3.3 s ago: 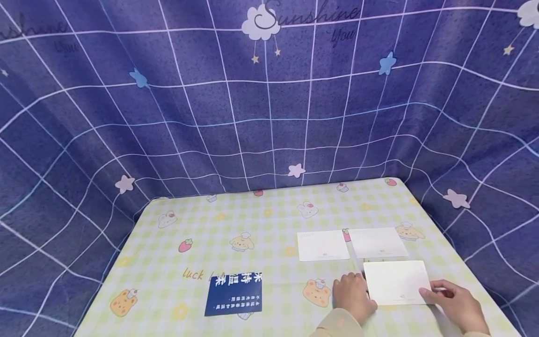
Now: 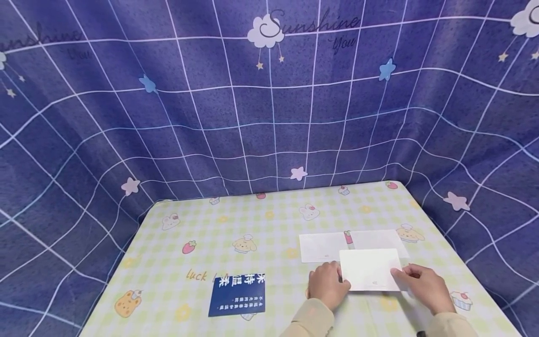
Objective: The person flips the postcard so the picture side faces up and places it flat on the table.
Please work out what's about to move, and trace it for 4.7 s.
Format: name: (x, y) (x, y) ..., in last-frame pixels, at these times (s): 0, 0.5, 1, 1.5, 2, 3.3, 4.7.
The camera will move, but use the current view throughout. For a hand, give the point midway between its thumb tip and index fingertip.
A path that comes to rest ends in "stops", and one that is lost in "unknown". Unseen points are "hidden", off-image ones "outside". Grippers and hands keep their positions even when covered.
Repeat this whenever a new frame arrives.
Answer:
green postcard with white back: (371, 270) (361, 267) (352, 266) (341, 265) (332, 264) (313, 265) (313, 271)
left hand: (337, 282) (328, 280) (320, 279) (310, 279) (301, 278) (282, 279) (280, 268)
right hand: (390, 272) (381, 271) (372, 269) (361, 269) (351, 267) (333, 269) (331, 270)

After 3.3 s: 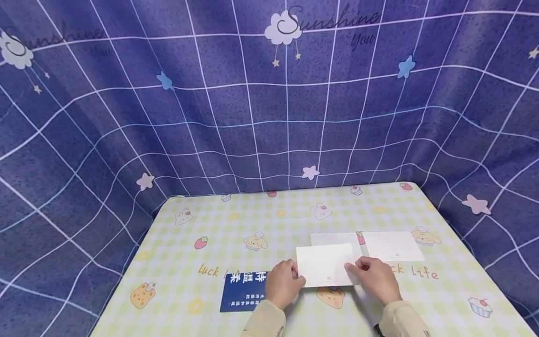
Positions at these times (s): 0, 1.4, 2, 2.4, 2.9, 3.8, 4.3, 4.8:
green postcard with white back: (326, 265) (325, 271) (327, 273) (325, 273) (326, 273) (321, 278) (317, 286) (315, 289)
left hand: (294, 277) (292, 267) (291, 273) (292, 269) (295, 270) (290, 277) (286, 284) (284, 288)
right hand: (346, 269) (344, 270) (345, 270) (343, 269) (343, 269) (339, 277) (337, 284) (335, 289)

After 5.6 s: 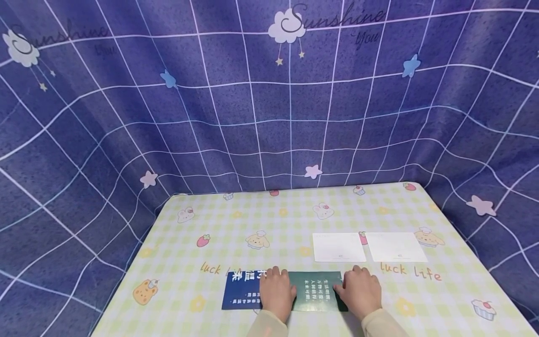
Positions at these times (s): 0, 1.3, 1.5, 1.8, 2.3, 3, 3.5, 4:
left hand: (284, 283) (295, 267) (299, 263) (302, 257) (307, 253) stops
right hand: (334, 290) (341, 266) (345, 263) (348, 258) (354, 253) stops

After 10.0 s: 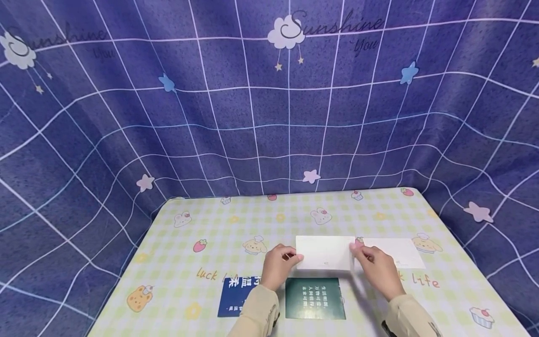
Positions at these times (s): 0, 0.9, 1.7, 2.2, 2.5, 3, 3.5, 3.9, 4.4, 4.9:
red postcard with white back: (325, 253) (326, 257) (333, 263) (334, 261) (332, 259) (332, 259) (330, 254) stops
right hand: (347, 252) (345, 255) (352, 259) (353, 260) (351, 260) (349, 263) (347, 257) stops

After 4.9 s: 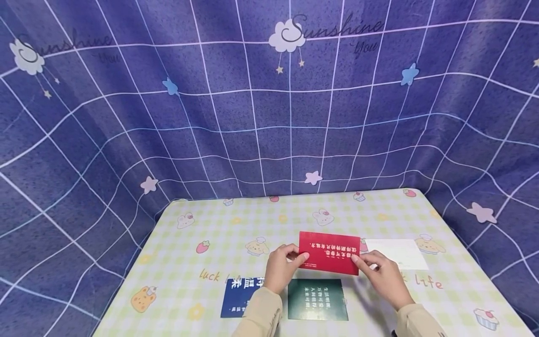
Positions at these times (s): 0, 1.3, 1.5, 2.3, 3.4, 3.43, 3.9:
red postcard with white back: (329, 253) (307, 242) (301, 242) (276, 243) (258, 249) stops
left hand: (301, 255) (279, 247) (274, 246) (250, 249) (233, 255) stops
right hand: (347, 259) (324, 248) (319, 248) (292, 249) (274, 258) stops

